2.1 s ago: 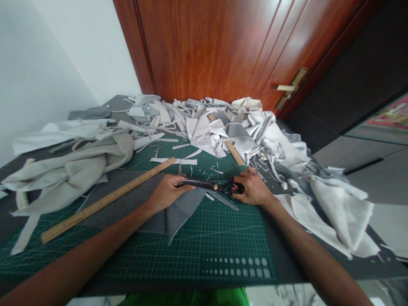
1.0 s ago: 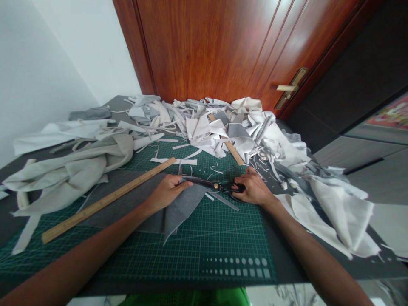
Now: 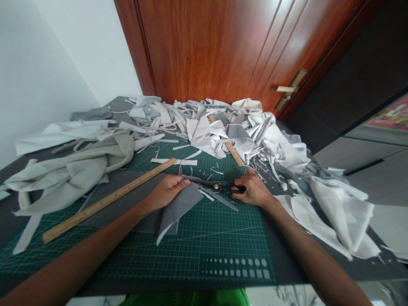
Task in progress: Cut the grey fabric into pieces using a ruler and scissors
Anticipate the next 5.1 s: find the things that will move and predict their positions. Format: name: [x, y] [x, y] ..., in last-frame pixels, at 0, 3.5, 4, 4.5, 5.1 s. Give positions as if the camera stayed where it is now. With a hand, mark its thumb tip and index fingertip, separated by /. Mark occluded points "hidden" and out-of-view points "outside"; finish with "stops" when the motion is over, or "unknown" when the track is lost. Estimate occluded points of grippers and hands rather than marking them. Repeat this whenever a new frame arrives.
black tailor's scissors: [216, 186] [219, 170] stops
small grey fabric piece: [178, 206] [188, 178] [170, 169] [190, 214] [188, 220]
left hand: [191, 181]/[194, 190] [191, 182]/[199, 179] [165, 155]/[176, 164] [194, 214]/[189, 229] [181, 235]/[195, 220]
right hand: [233, 191]/[238, 193] [232, 184]/[237, 185] stops

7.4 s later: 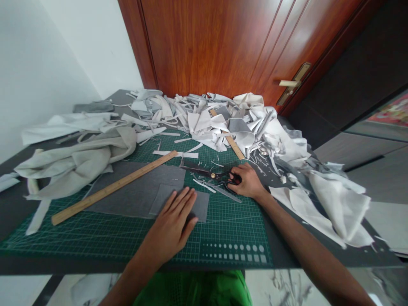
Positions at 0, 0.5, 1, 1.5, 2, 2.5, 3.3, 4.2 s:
black tailor's scissors: [214, 175] [214, 174] [215, 166] [215, 166] [214, 166] [217, 164] stops
left hand: [195, 218]/[198, 195] [191, 212]/[189, 189] [194, 219]/[201, 199] [199, 218]/[209, 199] [200, 216]/[208, 200] [206, 217]/[212, 197] [130, 178]/[133, 172] [193, 206]/[198, 197]
right hand: [230, 182]/[233, 181] [230, 181]/[234, 181] [228, 177]/[233, 175] [228, 177]/[232, 175] [228, 177]/[233, 175] [233, 175]/[236, 172] stops

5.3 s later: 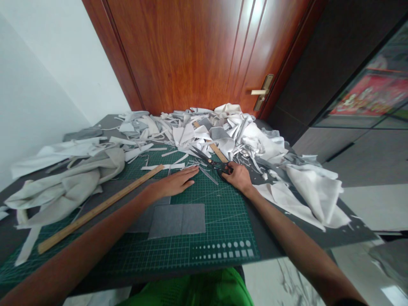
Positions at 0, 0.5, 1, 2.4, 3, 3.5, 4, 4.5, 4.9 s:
long wooden ruler: [109, 203] [108, 202] [107, 199] [164, 215] [170, 162] [149, 161] [148, 165] [148, 165] [166, 178]
small grey fabric piece: [178, 220] [178, 220] [178, 220] [179, 222] [185, 165] [165, 161] [161, 160] stops
large grey fabric piece: [126, 207] [126, 207] [126, 207] [126, 207] [126, 207] [126, 207] [124, 212] [175, 223] [185, 221]
left hand: [194, 182]/[200, 171] [146, 181]/[148, 171] [139, 182]/[144, 179] [190, 219]/[187, 213] [194, 160]/[186, 152] [171, 154]/[172, 148] [166, 201]/[163, 206] [212, 213]/[209, 212] [189, 191]/[193, 186]

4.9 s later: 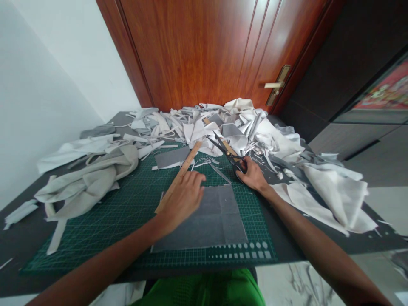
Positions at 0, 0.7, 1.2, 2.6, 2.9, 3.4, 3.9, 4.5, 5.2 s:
black tailor's scissors: [229, 154] [231, 151] [230, 154] [229, 160] stops
long wooden ruler: [180, 175] [176, 181] [195, 199] [190, 198] stops
small pink tailor's chalk: hidden hidden hidden hidden hidden [244, 179] [239, 180] [234, 181] [172, 191]
left hand: [203, 188]/[206, 184] [164, 193]/[173, 184] [179, 204]/[189, 197] [202, 229]/[208, 209] [198, 235]/[205, 211] [201, 240]/[205, 211] [200, 238]/[201, 208] [199, 236]/[197, 206] [197, 231]/[196, 207]
right hand: [237, 171]/[240, 165] [239, 169]/[241, 164] [238, 171]/[241, 165] [243, 172]/[246, 165] [245, 172]/[248, 167] [246, 168]/[245, 162] [243, 178]/[240, 176] [234, 180]/[232, 182] [170, 192]/[171, 192]

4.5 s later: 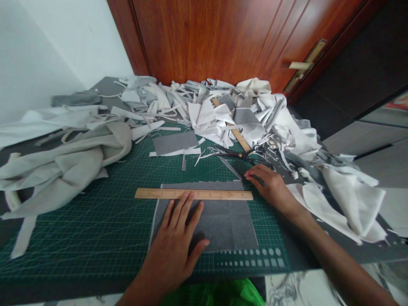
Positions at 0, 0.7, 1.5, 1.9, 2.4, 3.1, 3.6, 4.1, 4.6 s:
small pink tailor's chalk: [245, 177] [174, 183] [161, 187] [160, 188] [163, 188] [168, 188] [171, 188] [175, 189] [180, 189]
left hand: [205, 238]/[204, 204] [203, 233]/[203, 205] stops
right hand: [248, 177]/[244, 179] [172, 185]/[172, 185] [164, 187]/[168, 195] [164, 186]/[166, 194] [166, 186]/[169, 192] [171, 186]/[174, 190] [174, 187]/[176, 190] [178, 188]/[180, 190] [181, 187]/[185, 190]

